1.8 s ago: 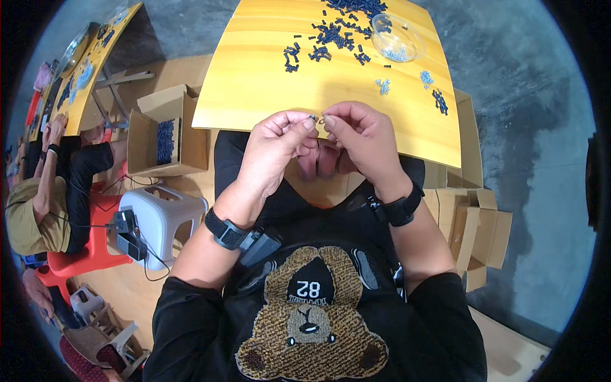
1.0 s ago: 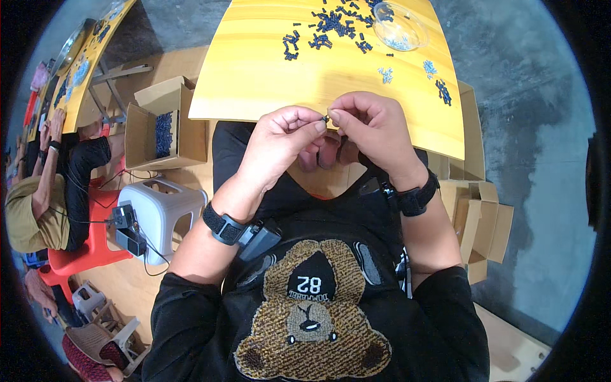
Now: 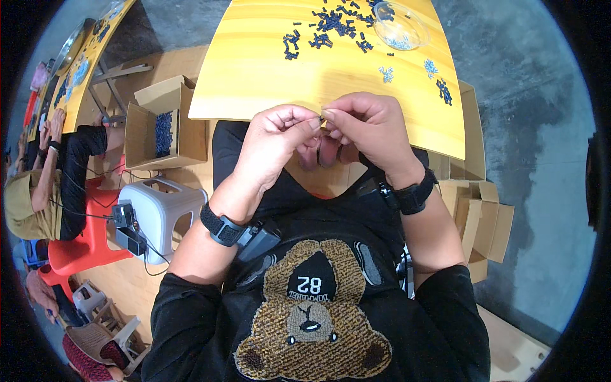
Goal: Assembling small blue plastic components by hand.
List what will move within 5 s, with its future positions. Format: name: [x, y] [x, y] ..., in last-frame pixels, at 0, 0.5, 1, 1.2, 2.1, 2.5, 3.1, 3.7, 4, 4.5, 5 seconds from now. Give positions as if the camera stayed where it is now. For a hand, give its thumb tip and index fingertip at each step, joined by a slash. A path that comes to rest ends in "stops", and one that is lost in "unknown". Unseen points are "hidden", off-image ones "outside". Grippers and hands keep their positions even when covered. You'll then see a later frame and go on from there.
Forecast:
small dark blue plastic part: [320, 118] [318, 114] [315, 110] [315, 113] [323, 123] [331, 130] [328, 134] hidden hidden hidden hidden
left hand: [316, 122]/[320, 124] [311, 117]/[317, 118] [311, 113]/[319, 116] [311, 114]/[320, 118] [313, 115]/[323, 125] [327, 133]/[333, 137] [324, 133]/[326, 139] [321, 131]/[327, 133] stops
right hand: [329, 113]/[328, 117] [323, 114]/[322, 113] [318, 128]/[321, 105] [321, 127]/[321, 110] [327, 137]/[331, 115] [332, 145]/[333, 129] [329, 146]/[335, 133] [325, 144]/[335, 142] stops

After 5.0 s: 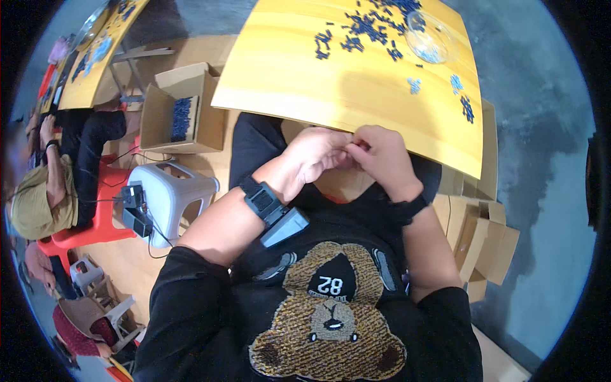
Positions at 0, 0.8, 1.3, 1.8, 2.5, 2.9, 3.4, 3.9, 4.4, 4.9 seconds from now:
left hand: [347, 135]/[350, 134] [182, 79]/[194, 74] [307, 77]/[315, 74] [305, 84]/[311, 80] [307, 86]/[312, 80] [306, 88]/[311, 82] [304, 89]/[310, 83] [302, 87]/[307, 81] [304, 92]/[310, 85] [324, 25]/[323, 7]
right hand: [352, 147]/[358, 146] [359, 146]/[359, 148] [356, 147]/[357, 148] [355, 113]/[356, 113] [351, 89]/[353, 82] [352, 88]/[354, 81] [351, 88]/[351, 77] [351, 96]/[350, 78] [379, 27]/[383, 19] [362, 28]/[379, 14]

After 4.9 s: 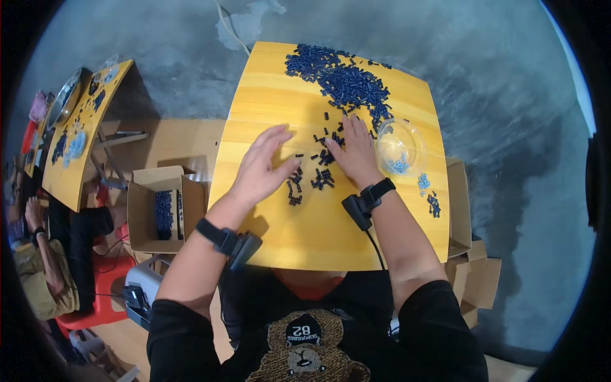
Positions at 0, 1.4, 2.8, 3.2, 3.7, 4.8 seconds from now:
pile of dark blue plastic parts: [325, 160] [323, 167] [322, 197] [323, 194] [320, 196] [331, 199]
small dark blue plastic part: hidden hidden [330, 168] [327, 167] hidden [325, 262]
left hand: [293, 163]/[290, 139] [328, 176]/[325, 147] [322, 227]/[311, 171] [326, 211]/[303, 168] [320, 202]/[298, 166] [321, 269]/[325, 262]
right hand: [329, 142]/[345, 119] [320, 168]/[331, 144] [344, 199]/[350, 181] [334, 169]/[340, 167] [334, 165]/[336, 164] [331, 256]/[328, 253]

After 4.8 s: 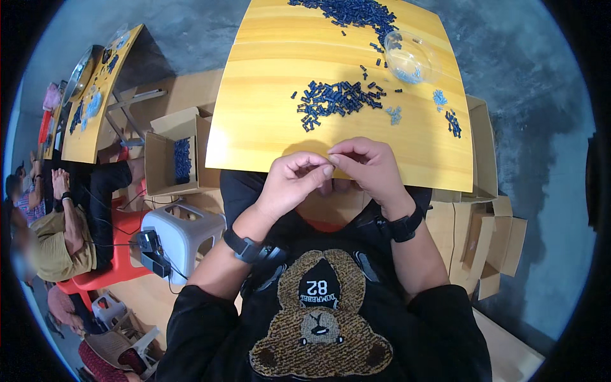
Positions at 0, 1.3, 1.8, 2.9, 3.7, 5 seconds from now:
small dark blue plastic part: [329, 159] [340, 196] [340, 215] [349, 221] hidden hidden
left hand: [327, 172]/[332, 167] [327, 184]/[337, 184] [329, 203]/[340, 201] [340, 210]/[345, 208] [325, 183]/[329, 185] [310, 139]/[309, 137]
right hand: [337, 155]/[335, 153] [346, 205]/[345, 187] [347, 221]/[346, 200] [350, 225]/[353, 208] [374, 187]/[376, 177] [411, 129]/[408, 128]

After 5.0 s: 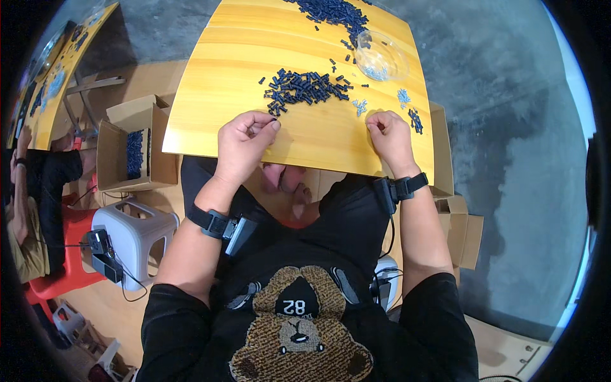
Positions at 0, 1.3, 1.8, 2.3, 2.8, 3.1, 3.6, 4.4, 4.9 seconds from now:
small dark blue plastic part: [273, 118] [271, 121] [292, 155] [309, 174] [310, 179] [309, 178] [307, 176] [304, 175] [300, 173]
tiny silvery insert: hidden hidden [356, 109] [315, 167] [312, 171] [312, 169] [309, 173] hidden hidden
left hand: [277, 126]/[275, 124] [271, 127]/[271, 123] [291, 164]/[294, 155] [308, 183]/[312, 172] [310, 187]/[312, 180] [309, 187]/[310, 179] [305, 184]/[306, 178] [303, 180]/[306, 174] [299, 171]/[304, 172]
right hand: [376, 124]/[373, 123] [380, 128]/[378, 127] [361, 126]/[359, 121] [324, 168]/[319, 160] [320, 175]/[316, 169] [320, 170]/[315, 167] [315, 170]/[312, 168] [312, 171]/[309, 170] [307, 185]/[308, 172]

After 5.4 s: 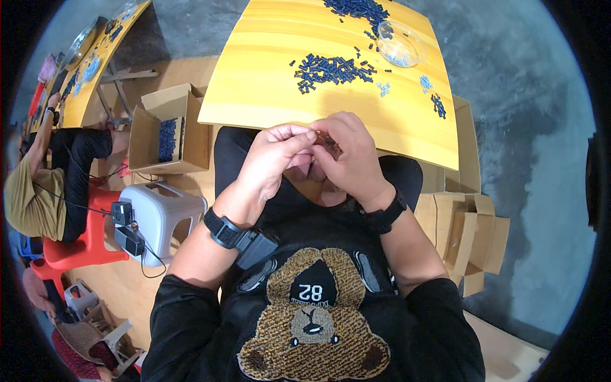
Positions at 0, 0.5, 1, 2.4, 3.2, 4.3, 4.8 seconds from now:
small dark blue plastic part: [316, 133] [294, 120] [288, 118] [307, 129] [314, 128] [325, 135] [323, 135]
small dark blue plastic part: hidden hidden [312, 90] [315, 136] [323, 129] [330, 133] [327, 133]
left hand: [312, 133]/[317, 136] [287, 120]/[293, 123] [280, 117]/[286, 119] [304, 130]/[307, 131] [312, 131]/[317, 130] [319, 139]/[324, 138] [319, 138]/[322, 139]
right hand: [320, 144]/[322, 131] [322, 92]/[324, 91] [319, 90]/[321, 92] [322, 141]/[326, 137] [331, 127]/[328, 124] [338, 129]/[335, 130] [337, 129]/[334, 133]

